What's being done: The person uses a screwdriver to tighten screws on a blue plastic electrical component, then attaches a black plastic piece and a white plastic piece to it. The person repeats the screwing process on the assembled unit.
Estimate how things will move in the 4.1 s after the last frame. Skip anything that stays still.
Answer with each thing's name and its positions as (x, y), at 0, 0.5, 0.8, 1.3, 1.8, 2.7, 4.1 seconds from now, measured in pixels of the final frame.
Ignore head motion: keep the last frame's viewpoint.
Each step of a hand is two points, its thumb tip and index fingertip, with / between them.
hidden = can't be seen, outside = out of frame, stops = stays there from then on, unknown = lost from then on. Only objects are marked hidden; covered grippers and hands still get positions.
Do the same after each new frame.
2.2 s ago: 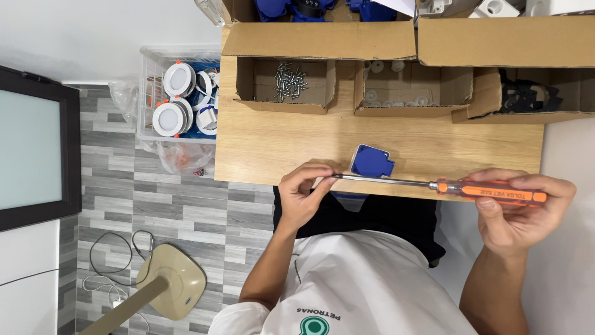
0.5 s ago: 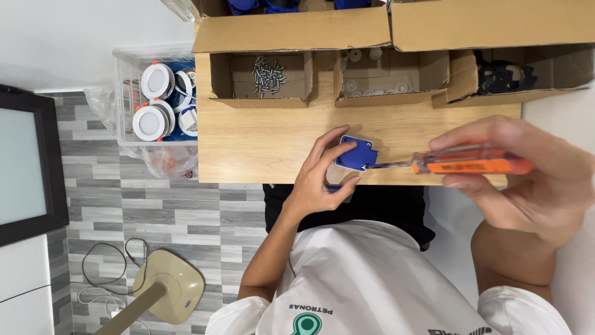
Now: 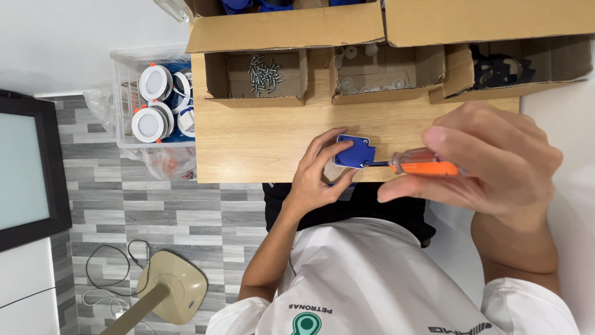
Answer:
orange-handled screwdriver: (409, 163) (413, 163) (404, 166) (407, 172) (411, 183) (401, 180) (400, 193)
right hand: (386, 194)/(429, 138) (397, 190)/(429, 138) (401, 194)/(415, 143) (381, 185)/(422, 163) (446, 197)/(422, 177) (436, 205)/(415, 191) (382, 216)/(389, 180)

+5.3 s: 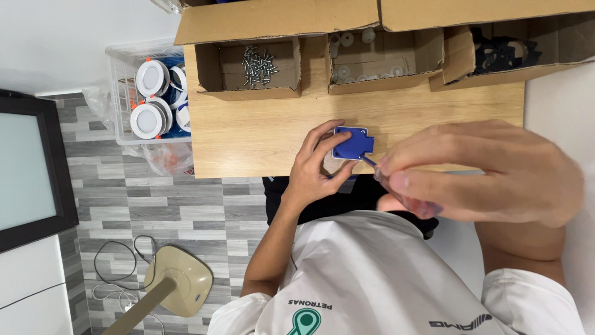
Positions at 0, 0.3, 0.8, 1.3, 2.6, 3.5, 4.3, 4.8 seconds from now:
orange-handled screwdriver: (392, 182) (392, 173) (389, 185) (389, 178) (390, 170) (386, 165) (394, 156) (454, 176)
left hand: (354, 159)/(348, 133) (354, 159)/(348, 134) (354, 159)/(347, 134) (352, 158)/(348, 134) (354, 160)/(346, 136) (359, 159)/(342, 139) (360, 158)/(341, 139) (360, 154)/(334, 138)
right hand: (397, 192)/(398, 181) (365, 209)/(386, 184) (400, 187)/(395, 188) (444, 175)/(384, 189) (415, 180)/(384, 187) (396, 179)/(386, 161) (377, 176)/(420, 134) (438, 187)/(488, 168)

